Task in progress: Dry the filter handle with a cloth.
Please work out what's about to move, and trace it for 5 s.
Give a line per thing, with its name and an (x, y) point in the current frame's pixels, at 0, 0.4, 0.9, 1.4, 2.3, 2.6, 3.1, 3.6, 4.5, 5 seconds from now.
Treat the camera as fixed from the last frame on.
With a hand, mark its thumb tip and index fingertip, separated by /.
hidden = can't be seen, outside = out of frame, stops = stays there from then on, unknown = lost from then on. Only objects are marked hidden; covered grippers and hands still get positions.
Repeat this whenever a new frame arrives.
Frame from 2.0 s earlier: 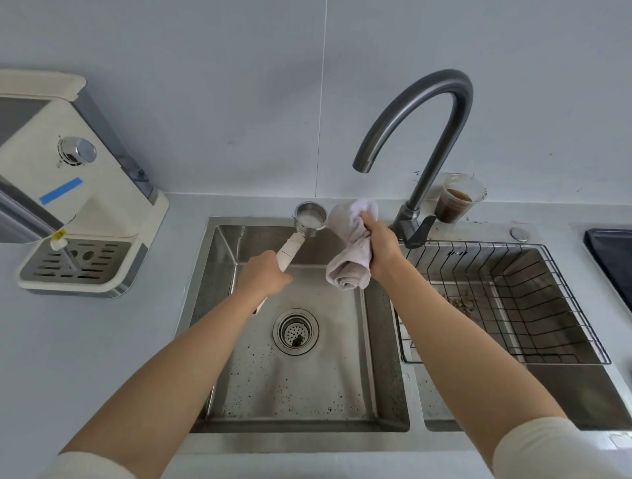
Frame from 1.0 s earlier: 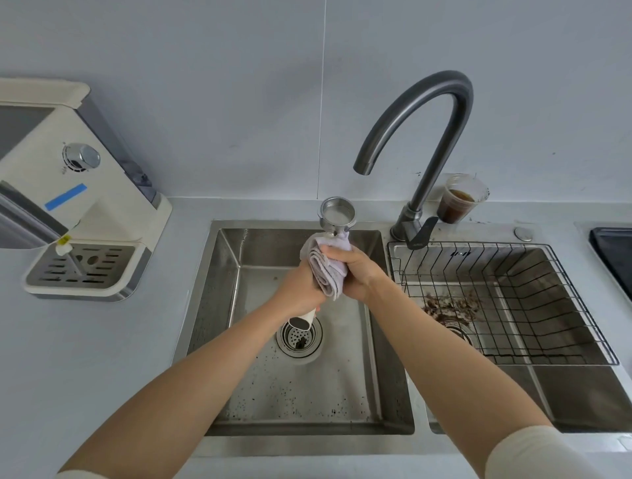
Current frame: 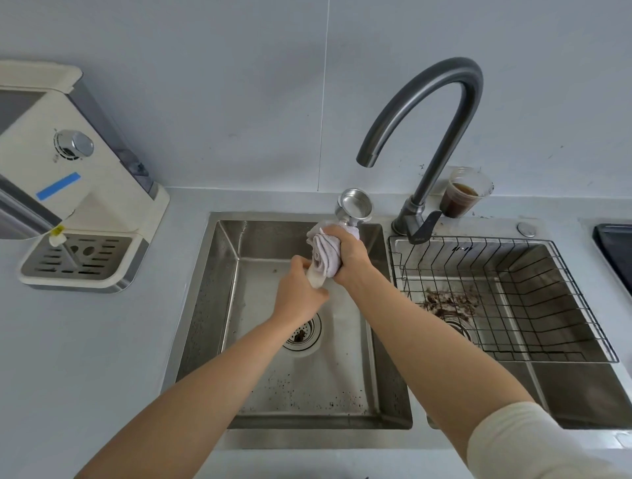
cream-handled portafilter: (328, 257) (327, 246) (319, 255) (312, 258) (299, 253) (294, 259) (291, 276) (320, 305) (328, 297) (278, 281)
pale lilac cloth: (325, 251) (321, 260) (318, 274) (315, 277) (316, 291) (317, 301) (353, 312) (446, 294) (428, 307) (428, 307)
left hand: (322, 287)/(313, 269) (328, 281)/(319, 262) (301, 250)/(302, 262) (317, 235)/(334, 249) (301, 220)/(305, 232) (297, 224)/(297, 233) (308, 243)/(301, 249) (339, 280)/(335, 280) (344, 272)/(337, 275) (294, 242)/(295, 255)
right hand: (319, 231)/(317, 234) (317, 241)/(320, 245) (295, 265)/(307, 256) (295, 276)/(299, 264) (288, 299)/(297, 282) (290, 312)/(295, 287) (334, 319)/(333, 291) (442, 279)/(437, 267) (393, 276)/(401, 259) (278, 341)/(271, 325)

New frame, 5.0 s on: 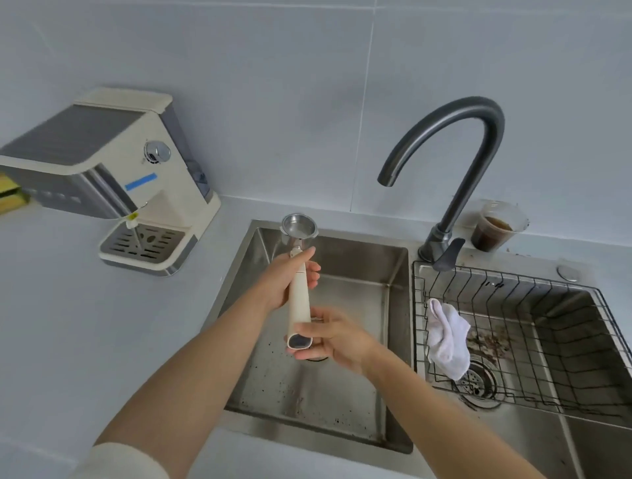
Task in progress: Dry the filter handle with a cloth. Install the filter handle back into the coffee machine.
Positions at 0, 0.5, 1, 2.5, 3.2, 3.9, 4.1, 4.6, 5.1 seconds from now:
cream-handled portafilter: (298, 281) (227, 286) (72, 315) (47, 241) (78, 219) (81, 203) (78, 205) (74, 217) (71, 214)
left hand: (317, 249)/(316, 261) (248, 299)/(241, 288) (73, 329)/(83, 318) (26, 247)/(33, 240) (57, 226)/(68, 217) (69, 207)/(84, 200) (66, 209)/(82, 202) (57, 220)/(71, 211) (59, 219)/(73, 206)
right hand: (288, 331)/(286, 319) (199, 334)/(207, 322) (47, 346)/(62, 357) (47, 158)/(64, 144) (90, 142)/(123, 132) (100, 152)/(74, 153) (100, 149)/(83, 156) (102, 144)/(130, 146) (100, 144)/(127, 145)

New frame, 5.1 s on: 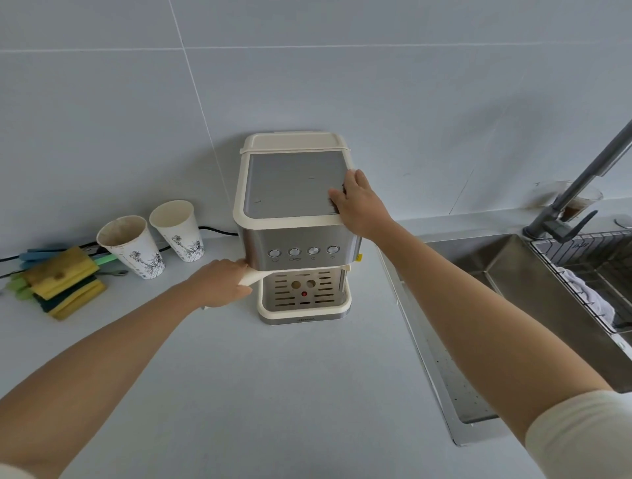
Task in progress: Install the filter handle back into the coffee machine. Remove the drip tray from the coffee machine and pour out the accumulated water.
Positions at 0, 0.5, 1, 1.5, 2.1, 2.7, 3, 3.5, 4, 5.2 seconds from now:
cream-handled portafilter: (253, 277) (261, 283) (283, 288) (288, 295) (299, 293) (297, 303) stops
cream drip tray with red float: (304, 294) (304, 294) (304, 294) (304, 294) (304, 294) (304, 294) (304, 294) (307, 296) (306, 297) (355, 369)
slotted metal drip grate: (304, 288) (304, 288) (304, 288) (304, 288) (304, 288) (304, 288) (304, 288) (307, 291) (305, 292) (352, 364)
left hand: (248, 284)/(243, 268) (255, 287)/(248, 272) (278, 305)/(266, 300) (294, 319)/(288, 301) (306, 311)/(295, 296) (287, 288)/(296, 294) (256, 323)/(243, 292) (287, 326)/(268, 285) (286, 321)/(271, 284) (345, 417)/(312, 355)
right hand: (331, 188)/(341, 186) (331, 187)/(341, 186) (336, 192)/(341, 193) (336, 187)/(344, 183) (337, 186)/(344, 180) (361, 189)/(355, 179) (366, 275)/(378, 251) (329, 323)/(340, 284) (324, 321)/(335, 283) (382, 396)/(382, 347)

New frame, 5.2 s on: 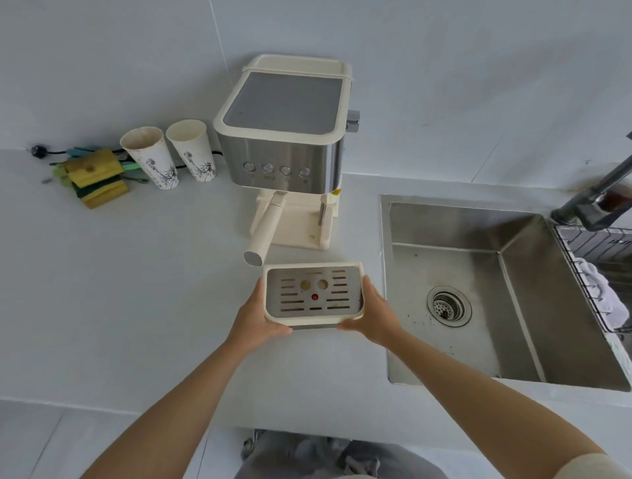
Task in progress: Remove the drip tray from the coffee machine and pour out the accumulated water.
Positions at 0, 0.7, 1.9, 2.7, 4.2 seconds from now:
cream drip tray with red float: (314, 295) (322, 344) (326, 348) stops
slotted metal drip grate: (314, 291) (322, 340) (325, 342) (346, 310) (372, 281)
left hand: (292, 330)/(277, 274) (304, 388)/(284, 323) (321, 368)/(315, 330) (347, 334)/(341, 302) (362, 287)/(352, 256)
right hand: (334, 325)/(348, 285) (347, 380)/(359, 328) (340, 367)/(329, 330) (360, 338)/(353, 303) (384, 295)/(381, 261)

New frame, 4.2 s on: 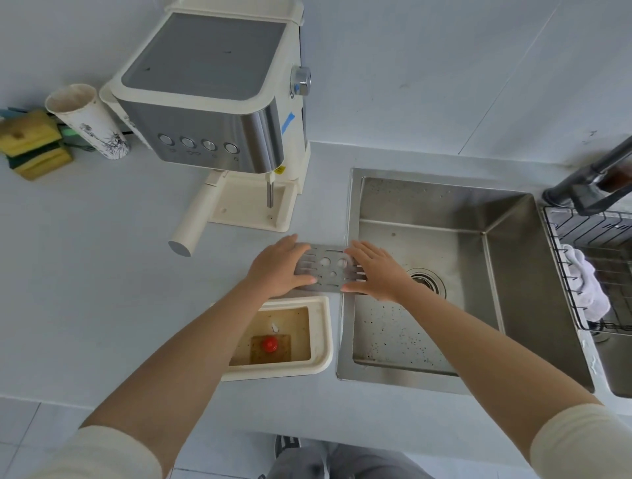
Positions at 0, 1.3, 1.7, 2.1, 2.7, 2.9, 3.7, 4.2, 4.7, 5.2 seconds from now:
cream drip tray with red float: (271, 341) (273, 339) (317, 322) (416, 277) (470, 246) (464, 242) (457, 252) (449, 260) (450, 264) (476, 244)
left hand: (316, 276)/(310, 241) (253, 381)/(226, 311) (294, 362)/(269, 284) (404, 317)/(380, 247) (467, 274)/(441, 218) (460, 266)/(432, 217) (457, 236)/(419, 214) (462, 222)/(409, 217) (465, 224)/(412, 223) (464, 207)/(434, 218)
right hand: (340, 285)/(342, 246) (287, 384)/(325, 305) (337, 367)/(377, 294) (438, 317)/(466, 253) (494, 280)/(502, 228) (489, 271)/(497, 226) (482, 259)/(487, 271) (488, 251)/(478, 285) (495, 249)/(482, 298) (512, 241)/(516, 264)

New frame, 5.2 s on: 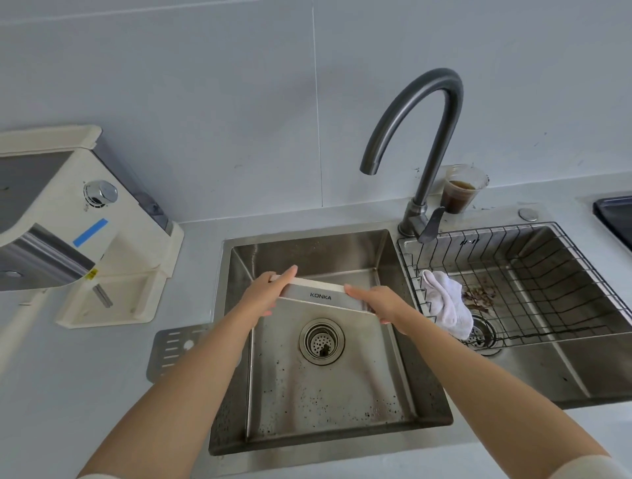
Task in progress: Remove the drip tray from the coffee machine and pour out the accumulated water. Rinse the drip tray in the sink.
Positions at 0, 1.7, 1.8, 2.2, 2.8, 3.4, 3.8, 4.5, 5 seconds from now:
cream drip tray with red float: (322, 295) (333, 256) (334, 257) (333, 259) (329, 262) (313, 268) (309, 263) (319, 266) (340, 268)
left hand: (294, 266)/(285, 277) (299, 255)/(298, 256) (300, 256)/(300, 256) (298, 258)/(299, 258) (294, 260)/(294, 260) (274, 266)/(279, 262) (270, 262)/(275, 258) (282, 266)/(287, 266) (300, 268)/(309, 272)

